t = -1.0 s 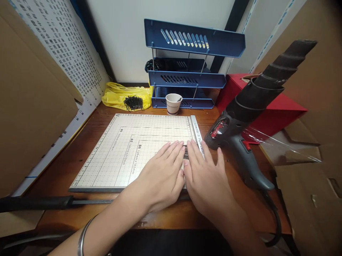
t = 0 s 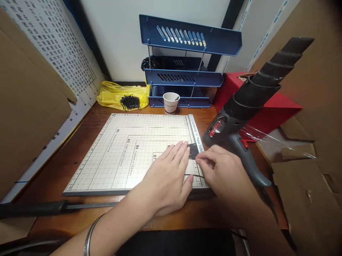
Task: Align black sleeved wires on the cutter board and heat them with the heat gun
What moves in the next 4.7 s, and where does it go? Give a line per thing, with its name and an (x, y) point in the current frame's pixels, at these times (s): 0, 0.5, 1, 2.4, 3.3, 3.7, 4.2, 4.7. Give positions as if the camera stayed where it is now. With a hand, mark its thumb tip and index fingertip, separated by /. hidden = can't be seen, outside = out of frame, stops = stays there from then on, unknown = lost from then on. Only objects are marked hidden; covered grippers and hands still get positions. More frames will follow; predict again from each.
right hand: (201, 159)/(197, 163) (201, 149)/(198, 151) (194, 143)/(194, 147) (196, 140)/(195, 138) (199, 154)/(195, 151) (200, 154)/(196, 149) (199, 152)/(196, 151) (197, 141)/(196, 145)

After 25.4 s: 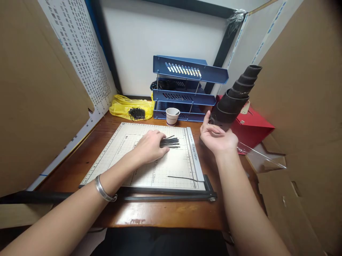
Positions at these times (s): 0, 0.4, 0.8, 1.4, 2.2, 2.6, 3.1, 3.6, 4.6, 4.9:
black heat gun: (224, 115) (226, 118) (226, 121) stops
bundle of black sleeved wires: (169, 142) (165, 151) (163, 160) (162, 160) (163, 162) (165, 161) (166, 161) (166, 162) (169, 166) (169, 166)
single black sleeved wire: (185, 178) (185, 178) (185, 178) (181, 177) (181, 177) (186, 170) (187, 167) (187, 164) hidden hidden
left hand: (169, 147)/(167, 141) (161, 153)/(163, 154) (163, 164)/(161, 162) (155, 163)/(156, 166) (161, 169)/(158, 164) (161, 167)/(161, 168) (164, 169)/(162, 162) (165, 167)/(159, 169) (162, 166)/(160, 173) (160, 166)/(160, 171)
right hand: (225, 126)/(219, 113) (228, 133)/(219, 116) (228, 135)/(216, 120) (181, 177)/(182, 173) (185, 170)/(190, 175) (187, 166)/(190, 173) (172, 162)/(176, 168) (191, 171)/(193, 173) (172, 164)/(177, 166) (176, 165)/(177, 169)

